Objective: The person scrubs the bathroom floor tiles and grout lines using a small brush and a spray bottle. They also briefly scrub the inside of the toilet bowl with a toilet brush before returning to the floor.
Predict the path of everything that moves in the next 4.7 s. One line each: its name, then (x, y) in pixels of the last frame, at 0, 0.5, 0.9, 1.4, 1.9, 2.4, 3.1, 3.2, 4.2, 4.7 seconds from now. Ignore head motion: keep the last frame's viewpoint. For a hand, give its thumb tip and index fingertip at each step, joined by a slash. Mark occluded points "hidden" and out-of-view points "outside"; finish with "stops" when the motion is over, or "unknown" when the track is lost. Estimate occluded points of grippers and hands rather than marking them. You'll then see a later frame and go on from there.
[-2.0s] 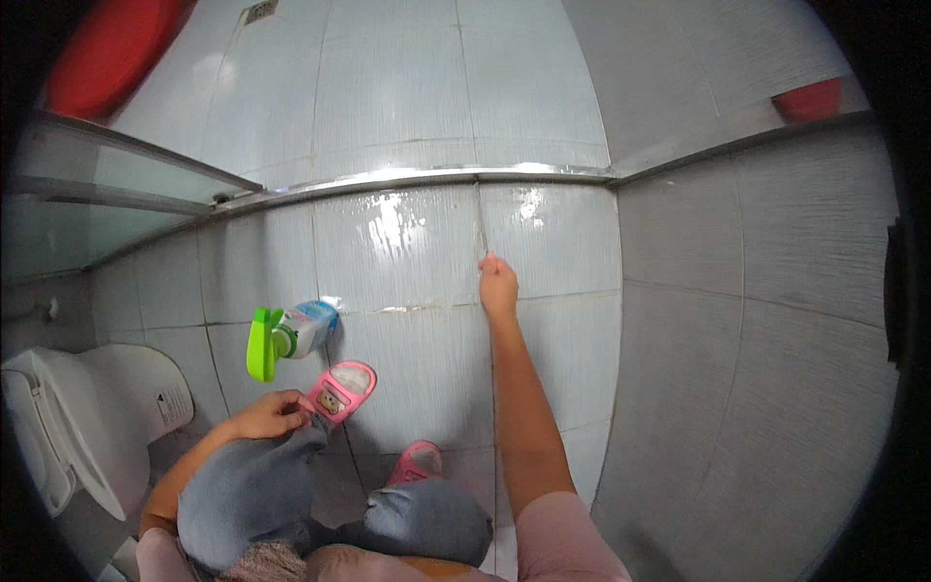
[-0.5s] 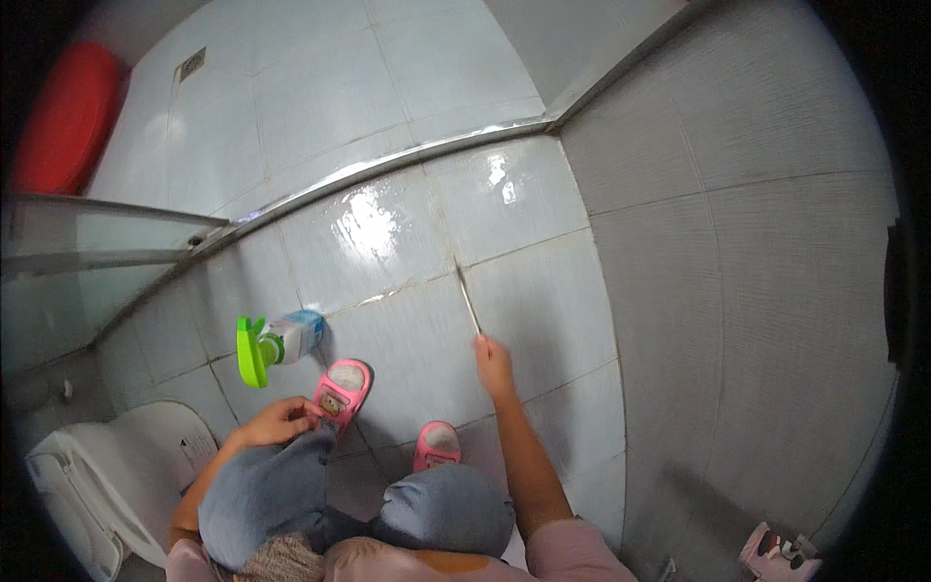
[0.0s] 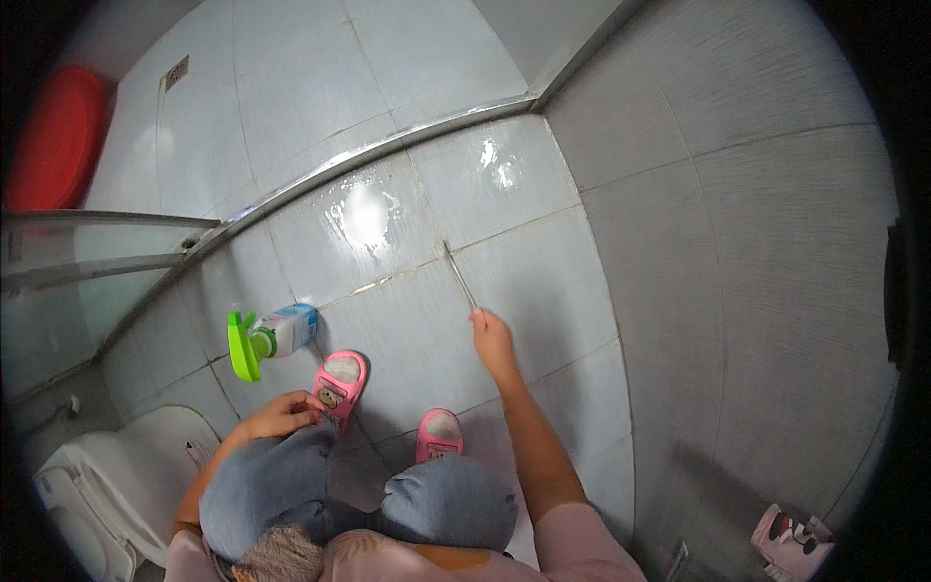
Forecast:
thin black grout brush: (465, 288) (491, 326) (490, 338) (489, 339) (502, 379) (506, 400) (515, 417) (514, 418) (475, 316) (473, 292)
right hand: (478, 308)/(475, 314) (501, 357)/(498, 362) (499, 368)/(506, 371) (496, 372)/(502, 375) (510, 406)/(514, 409) (508, 422)/(513, 424) (519, 441)/(525, 440) (518, 443)/(523, 442) (487, 347)/(493, 352) (490, 315)/(499, 321)

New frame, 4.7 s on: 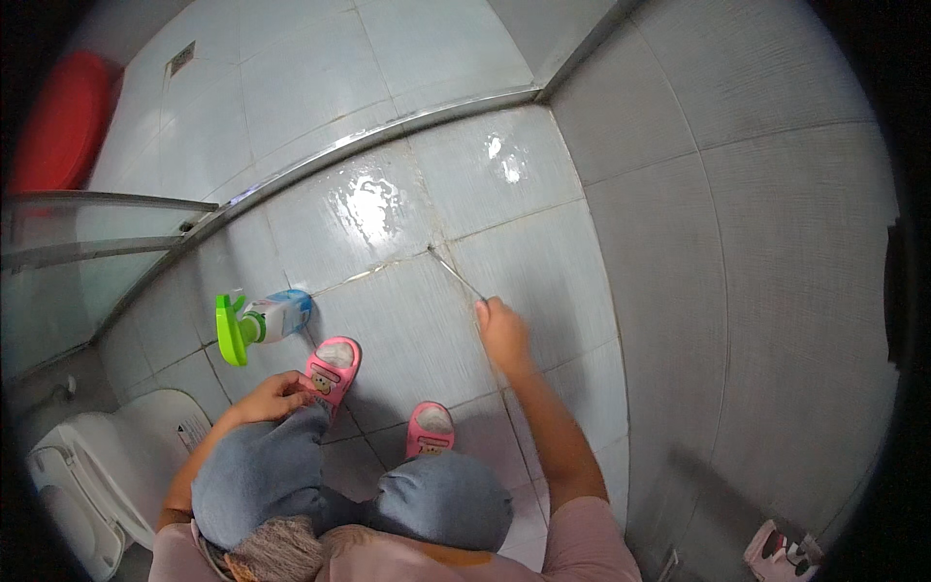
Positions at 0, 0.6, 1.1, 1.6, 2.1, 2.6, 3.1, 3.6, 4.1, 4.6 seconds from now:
thin black grout brush: (467, 284) (520, 238) (466, 254) (479, 264) (429, 253) (431, 254) (456, 245) (470, 238) (514, 225) (479, 242)
left hand: (307, 399)/(315, 390) (302, 401)/(309, 393) (312, 405)/(321, 398) (388, 345)/(383, 335) (374, 292)/(371, 270) (380, 288)/(368, 294) (386, 285)/(383, 280) (392, 282)/(382, 276) (452, 267)/(435, 268) (413, 285)/(404, 281)
right hand: (483, 307)/(493, 314) (540, 245)/(543, 246) (487, 256)/(498, 259) (472, 280)/(459, 284) (396, 264)/(387, 270) (406, 256)/(393, 263) (428, 248)/(414, 254) (440, 242)/(426, 248) (486, 229)/(473, 236) (458, 243)/(444, 250)

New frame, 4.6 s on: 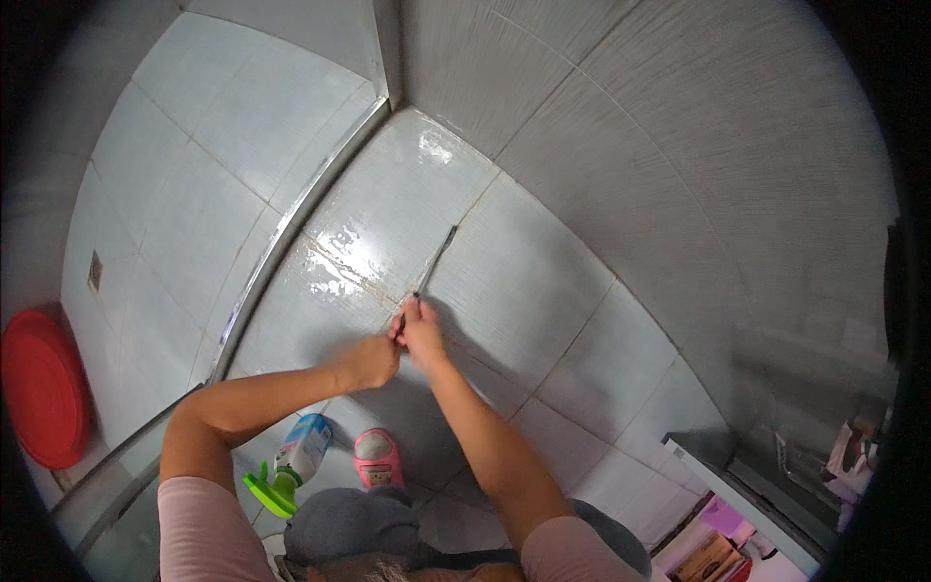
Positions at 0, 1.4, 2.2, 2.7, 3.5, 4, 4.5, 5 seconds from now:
thin black grout brush: (428, 276) (503, 227) (548, 188) (506, 158) (578, 215) (579, 213) (652, 316) (662, 302)
left hand: (394, 353)/(385, 353) (361, 544)/(365, 537) (294, 565)/(301, 562) (290, 565)/(298, 564) (290, 567)/(300, 568) outside/(309, 580) outside/(301, 578) outside
right hand: (409, 292)/(401, 306) (508, 258)/(512, 260) (566, 211)/(572, 207) (526, 176)/(535, 173) (597, 246)/(600, 239) (601, 248)/(603, 249) (658, 348)/(663, 336) (669, 325)/(671, 320)

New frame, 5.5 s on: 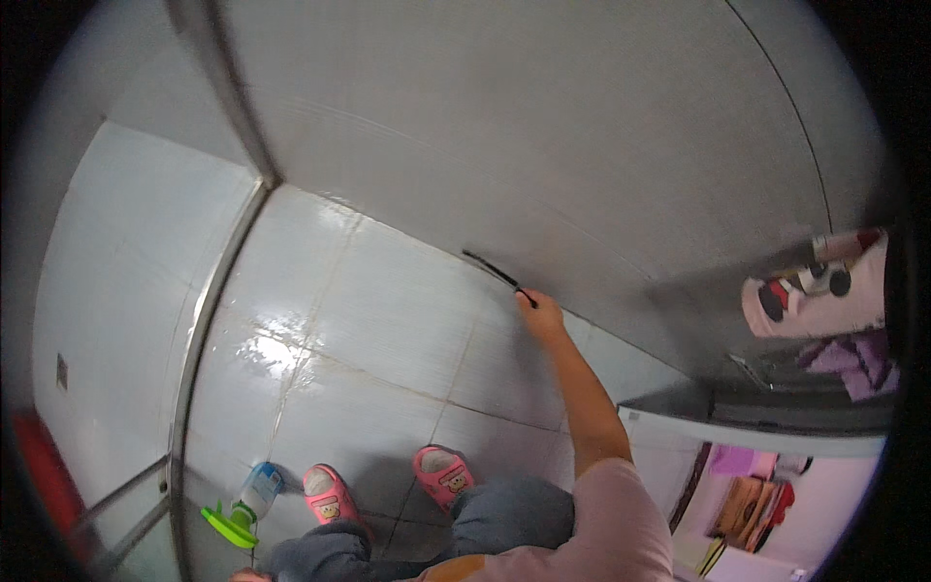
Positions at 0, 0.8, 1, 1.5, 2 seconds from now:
thin black grout brush: (503, 276) (509, 280) (510, 277) (518, 247) (477, 243)
right hand: (522, 293)/(526, 290) (532, 284)/(534, 286) (533, 296)/(530, 301) (540, 269)/(538, 273) (500, 256)/(507, 256)

